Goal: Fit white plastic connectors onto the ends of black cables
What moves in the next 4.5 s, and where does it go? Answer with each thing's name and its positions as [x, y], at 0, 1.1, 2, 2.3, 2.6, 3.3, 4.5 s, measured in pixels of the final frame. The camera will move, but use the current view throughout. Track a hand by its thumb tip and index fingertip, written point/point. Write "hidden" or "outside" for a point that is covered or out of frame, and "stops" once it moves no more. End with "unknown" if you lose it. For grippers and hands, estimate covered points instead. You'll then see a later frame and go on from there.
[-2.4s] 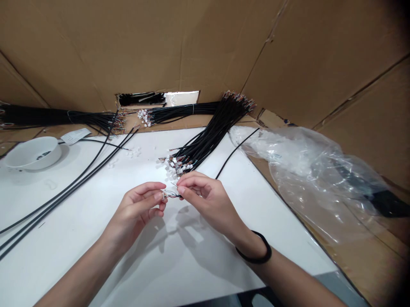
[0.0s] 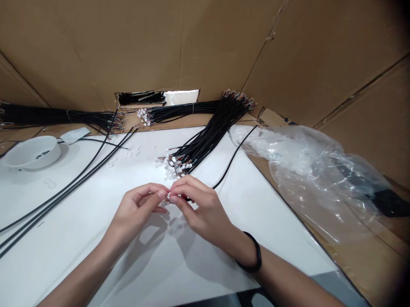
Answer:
left hand: [166, 190]/[169, 196] [167, 190]/[171, 196] [171, 198]/[170, 207] [171, 199]/[171, 211] [174, 202]/[171, 212] [171, 198]/[172, 207] [171, 199]/[172, 208]
right hand: [175, 197]/[171, 198] [178, 197]/[173, 198] [184, 201]/[178, 205] [184, 201]/[182, 209] [183, 203]/[182, 210] [183, 200]/[178, 201] [180, 201]/[177, 204]

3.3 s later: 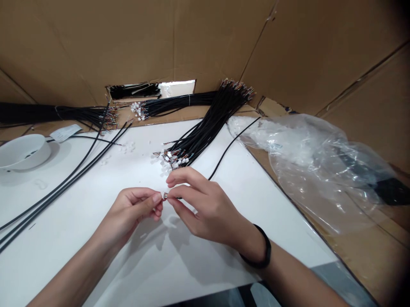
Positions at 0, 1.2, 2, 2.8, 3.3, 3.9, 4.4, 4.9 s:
black cable: [215, 171] [215, 175] [212, 170] [222, 178] [222, 180] [220, 181] [222, 179] [218, 176]
small white plastic connector: [163, 196] [164, 198] [156, 188] [159, 190] stops
left hand: [164, 196]/[165, 206] [164, 197]/[166, 207] [155, 190]/[158, 200] [160, 193]/[161, 200] [159, 195]/[161, 199] [158, 197]/[159, 202] [158, 196]/[159, 197] [161, 194]/[161, 200]

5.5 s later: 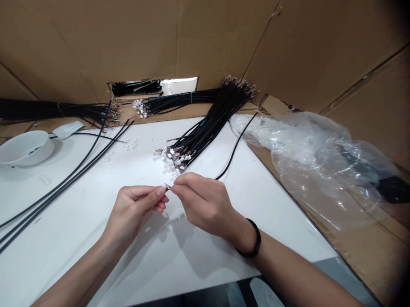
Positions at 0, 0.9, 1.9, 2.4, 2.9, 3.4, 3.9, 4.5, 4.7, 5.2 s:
black cable: [222, 174] [220, 164] [220, 169] [223, 168] [223, 167] [222, 167] [225, 169] [228, 171] stops
small white plastic connector: [165, 188] [163, 188] [163, 193] [166, 192] [167, 193] [166, 195] [165, 194] [166, 195] [165, 197] [163, 199]
right hand: [180, 189]/[176, 193] [171, 188]/[170, 194] [172, 192]/[166, 195] [171, 189]/[172, 194] [171, 190]/[172, 196] [171, 191]/[170, 190] [174, 195]/[168, 193] [174, 193]/[170, 197] [175, 194]/[171, 198] [175, 197]/[170, 199]

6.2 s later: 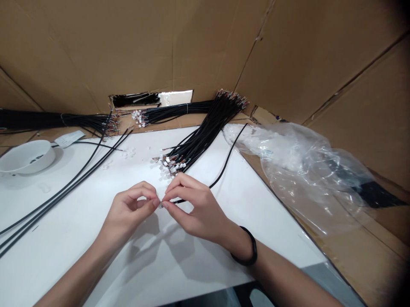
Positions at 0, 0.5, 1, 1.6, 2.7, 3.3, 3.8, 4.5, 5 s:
left hand: [160, 199]/[158, 207] [159, 195]/[158, 204] [161, 193]/[159, 208] [161, 196]/[160, 210] [165, 201]/[160, 217] [160, 197]/[161, 207] [159, 197]/[161, 197] [159, 201]/[159, 203] [156, 203]/[157, 206]
right hand: [168, 203]/[164, 205] [167, 198]/[167, 201] [174, 198]/[169, 201] [174, 200]/[171, 204] [168, 206]/[168, 209] [167, 198]/[166, 196] [167, 198]/[167, 204] [169, 201]/[166, 205] [167, 204]/[163, 202]

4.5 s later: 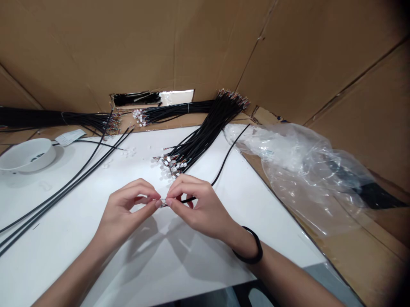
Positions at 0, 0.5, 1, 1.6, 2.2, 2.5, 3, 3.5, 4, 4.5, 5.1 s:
left hand: [160, 200]/[159, 202] [157, 202]/[158, 205] [161, 196]/[164, 200] [162, 197]/[165, 204] [163, 198]/[164, 208] [163, 199]/[161, 210] [166, 199]/[161, 213] [166, 201]/[161, 213] [163, 197]/[163, 206] [164, 198]/[164, 208] [164, 196]/[166, 201]
right hand: [169, 200]/[167, 205] [167, 203]/[164, 201] [172, 199]/[168, 199] [179, 198]/[174, 201] [179, 199]/[173, 202] [177, 202]/[174, 204] [175, 203]/[172, 206] [174, 201]/[173, 207] [169, 198]/[166, 199] stops

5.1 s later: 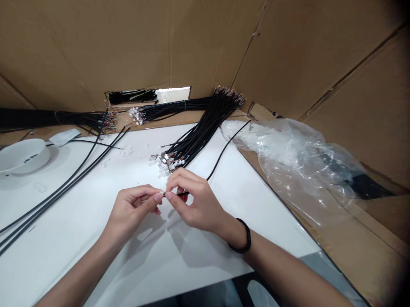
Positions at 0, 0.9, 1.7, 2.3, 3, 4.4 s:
black cable: [211, 172] [214, 170] [208, 166] [216, 161] [221, 157] [222, 144]
small white plastic connector: [162, 194] [156, 192] [156, 191] [161, 194] [163, 189] [169, 170]
left hand: [163, 194]/[165, 198] [157, 187]/[157, 204] [159, 188]/[156, 199] [162, 191]/[159, 202] [165, 184]/[162, 189] [167, 175]/[172, 170]
right hand: [169, 195]/[167, 196] [168, 190]/[172, 192] [168, 189]/[168, 196] [173, 188]/[174, 193] [177, 183]/[178, 187] [186, 166]/[186, 168]

